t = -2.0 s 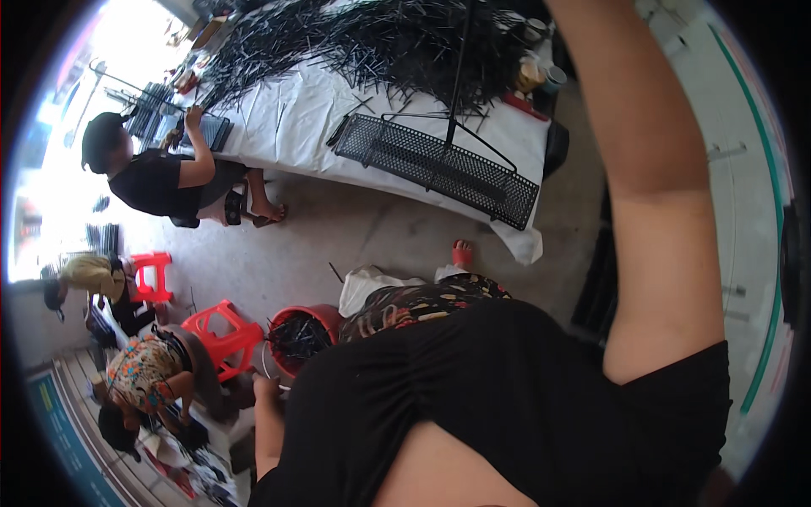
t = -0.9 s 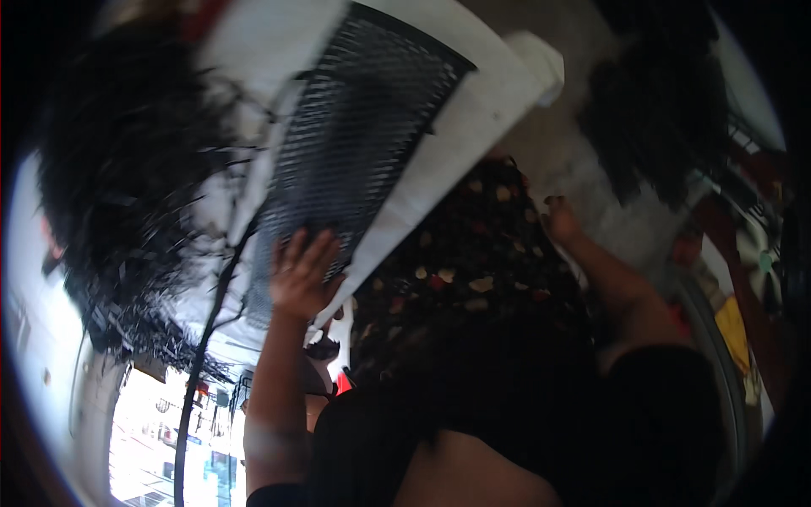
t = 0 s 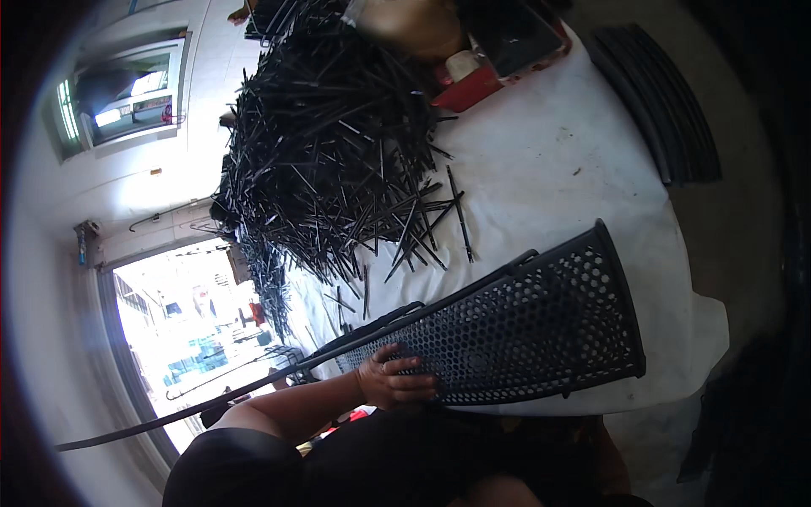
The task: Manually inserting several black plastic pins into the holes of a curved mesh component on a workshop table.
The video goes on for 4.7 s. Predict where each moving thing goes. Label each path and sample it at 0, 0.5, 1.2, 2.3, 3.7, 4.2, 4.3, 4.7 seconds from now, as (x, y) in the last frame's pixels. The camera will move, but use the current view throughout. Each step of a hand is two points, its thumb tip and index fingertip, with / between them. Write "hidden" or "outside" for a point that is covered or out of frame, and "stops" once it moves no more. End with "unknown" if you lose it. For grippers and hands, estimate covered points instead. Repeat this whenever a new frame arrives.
black mesh rack with hanger rod: (494, 332) (487, 311) (440, 326) stops
loose black plastic pins: hidden hidden hidden hidden (425, 45) (310, 66) hidden hidden
left hand: (418, 404)/(432, 391) (430, 388)/(438, 363) (267, 352)/(276, 341) (262, 281)/(268, 276) (302, 291)/(293, 286) (293, 293)/(281, 287) (295, 289)/(278, 283) (256, 161)/(232, 150)
right hand: (550, 327)/(545, 312) (617, 304)/(614, 289) outside (285, 142)/(332, 108) (448, 68)/(449, 56) (325, 115)/(307, 57) (315, 124)/(298, 49) (272, 93)/(304, 70)

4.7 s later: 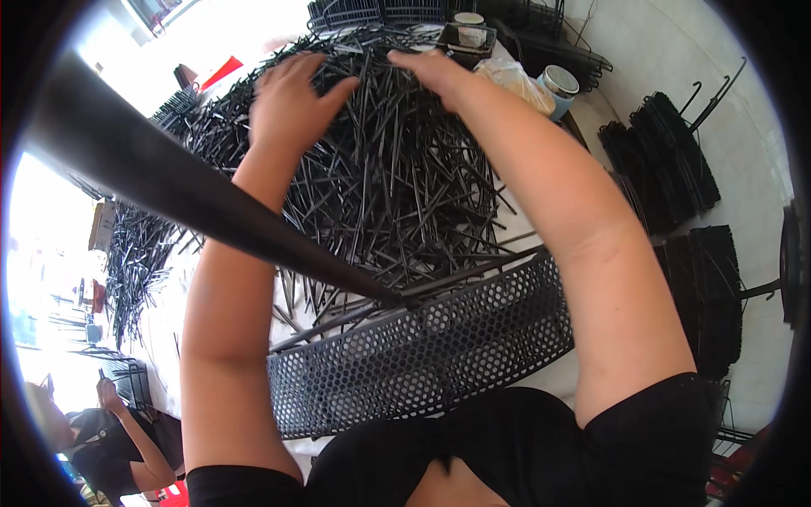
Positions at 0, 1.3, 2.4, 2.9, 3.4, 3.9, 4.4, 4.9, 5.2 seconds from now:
black mesh rack with hanger rod: (424, 355) (424, 355) (424, 355) (424, 355) (424, 355) (424, 355) (424, 355) (461, 369) (451, 389)
dark perforated plastic sheet: hidden hidden hidden (605, 213) (649, 284) (697, 497) (611, 370) (639, 378) (635, 371)
left hand: (341, 91)/(314, 64) (190, 368)/(183, 361) (231, 384)/(233, 388) (195, 374)/(197, 377) (218, 405)/(214, 409) outside/(697, 467) (501, 430)/(492, 390) (420, 423)/(451, 388) (390, 435)/(430, 408)
right hand: (382, 62)/(396, 72) (612, 209)/(618, 197) (642, 256)/(643, 262) (631, 207)/(628, 207) (688, 293)/(697, 283) unknown

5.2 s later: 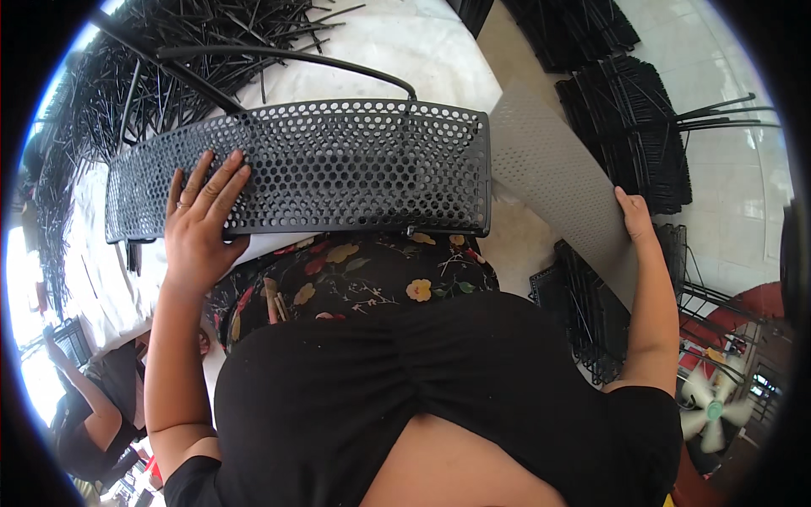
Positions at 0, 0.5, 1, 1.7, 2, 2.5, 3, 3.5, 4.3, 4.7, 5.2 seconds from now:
black mesh rack with hanger rod: (298, 171) (294, 175) (282, 172) (287, 176) (286, 177) (276, 188) (272, 180) (268, 187) (251, 190) (248, 191) (298, 165)
dark perforated plastic sheet: (564, 184) (549, 216) (541, 185) (536, 206) (527, 201) (498, 206) (477, 197) (461, 205) (378, 171) (355, 165) (347, 160)
left hand: (231, 232)/(247, 167) (225, 230)/(243, 168) (229, 229)/(243, 162) (226, 229)/(244, 168) (225, 230)/(242, 168) (259, 241)/(217, 169) (262, 234)/(230, 164) (257, 239)/(231, 168) (258, 235)/(231, 171) (273, 235)/(241, 167) (123, 187)/(126, 212)
right hand: (616, 187)/(618, 211) (566, 185)/(582, 205) (561, 153)/(581, 175) (569, 181)/(583, 202) (550, 166)/(569, 186) (577, 131)/(587, 134) (601, 181)/(588, 193) (600, 175)/(588, 189) (535, 162)/(517, 171) (543, 160)/(524, 163) (556, 158)/(541, 169)

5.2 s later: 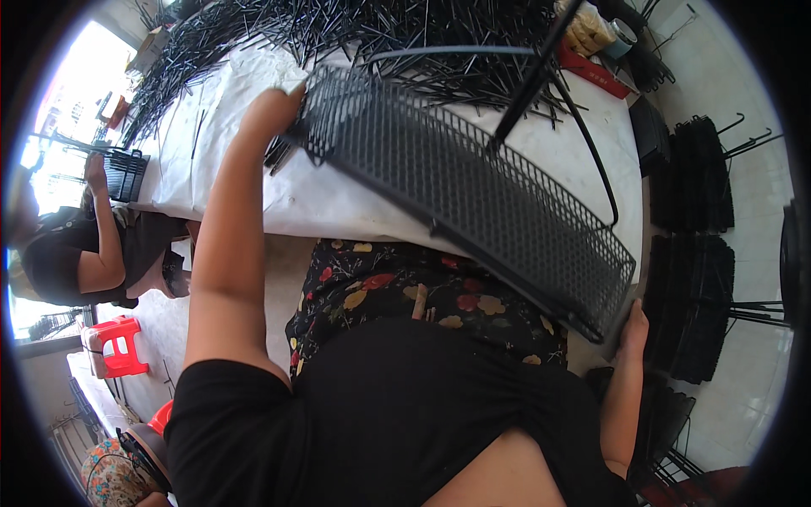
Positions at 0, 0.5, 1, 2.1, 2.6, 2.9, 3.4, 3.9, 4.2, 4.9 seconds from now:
black mesh rack with hanger rod: (469, 193) (473, 218) (471, 223) (465, 230) (454, 235) (455, 229) (455, 226) (457, 227) (443, 223) (459, 229)
dark perforated plastic sheet: (494, 213) (481, 222) (474, 228) (463, 235) (455, 238) (454, 232) (454, 230) (456, 231) (445, 228) (458, 232)
bunch of black plastic pins: (276, 152) (276, 152) (276, 152) (276, 152) (276, 152) (276, 152) (275, 112) (264, 139) (272, 143) (310, 77)
left hand: (307, 87)/(285, 110) (292, 128)/(281, 159) (289, 124)/(280, 156) (388, 137)/(364, 122) (366, 40)/(337, 28) (296, 136)/(270, 135) (273, 125)/(270, 111) (279, 156)/(268, 160) (277, 151)/(273, 153) (309, 80)/(310, 74)
right hand: (641, 301)/(624, 304) (648, 295)/(630, 298) (648, 296)/(632, 296) (620, 275)/(637, 272) (624, 269)/(641, 268) (630, 262)/(644, 262) (645, 265)/(664, 262) (639, 262)/(652, 256) (644, 262)/(664, 254) (652, 270)/(676, 266)

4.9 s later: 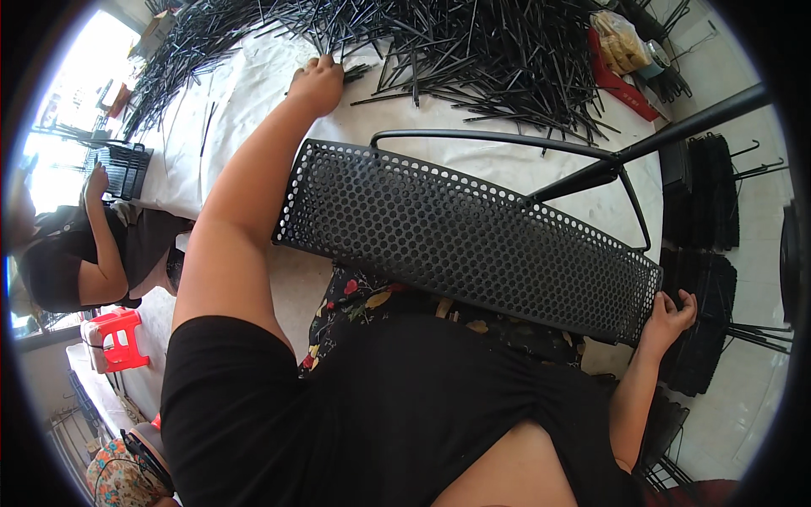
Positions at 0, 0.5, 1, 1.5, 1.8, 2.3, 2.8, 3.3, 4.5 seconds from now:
black mesh rack with hanger rod: (479, 238) (497, 250) (548, 209) (554, 207) stops
dark perforated plastic sheet: (479, 243) (490, 255) (539, 213) (545, 212) (544, 208) stops
bunch of black plastic pins: (340, 76) (268, 166) (309, 122) (308, 162) (309, 163) (515, 177) (528, 253) (591, 265) (546, 249)
left hand: (332, 77)/(333, 70) (282, 172)/(281, 189) (323, 117)/(320, 140) (323, 138)/(317, 163) (327, 138)/(322, 164) (510, 114)/(522, 135) (540, 268)/(540, 268) (596, 287)/(592, 289) (558, 261)/(566, 272)
right hand: (663, 293)/(686, 291) (651, 276)/(647, 279) (674, 229)/(669, 240) (676, 229)/(659, 229) (676, 228)/(658, 228) (635, 245)/(626, 235) (638, 275)/(644, 260) (634, 263)/(626, 250) (585, 309)/(583, 291)

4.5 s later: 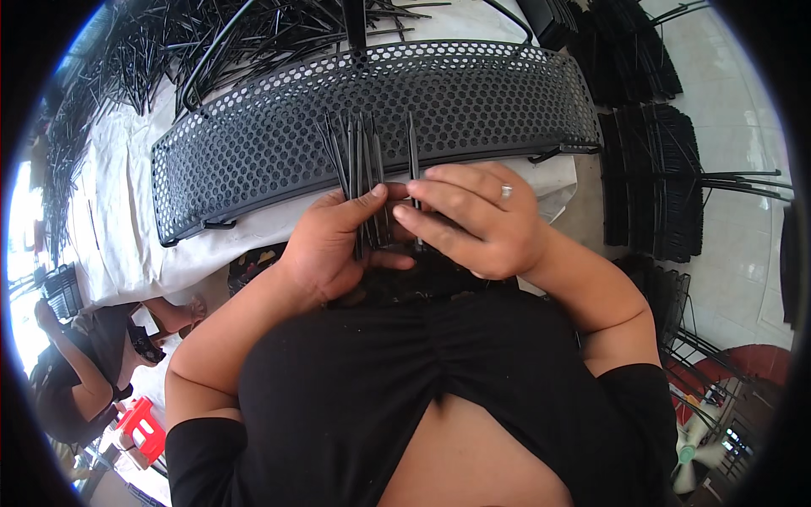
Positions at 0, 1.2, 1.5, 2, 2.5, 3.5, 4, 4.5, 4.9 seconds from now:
bunch of black plastic pins: (360, 177) (355, 172) (382, 167) (359, 170) (353, 176) (351, 176) (364, 175) (398, 169) (365, 167)
black plastic pin: (414, 171) (414, 186) (427, 183) (621, 71) (607, 65) (577, 52) (578, 55) (583, 58) (583, 58)
black plastic pin: hidden hidden hidden hidden hidden hidden hidden (435, 160) (621, 84)
left hand: (380, 183)/(405, 190) (381, 198)/(390, 199) (409, 201)/(415, 196) (378, 202)/(392, 199) (355, 201)/(382, 187) (364, 202)/(377, 200) (380, 200)/(390, 200) (414, 201)/(425, 200) (378, 194)/(392, 196)
right hand: (439, 227)/(413, 209) (450, 240)/(443, 227) (454, 139)/(460, 130) (643, 72)/(650, 66) (627, 57)/(630, 49) (595, 29)/(593, 15) (605, 39)/(609, 33) (449, 144)/(441, 121) (647, 87)/(651, 81)

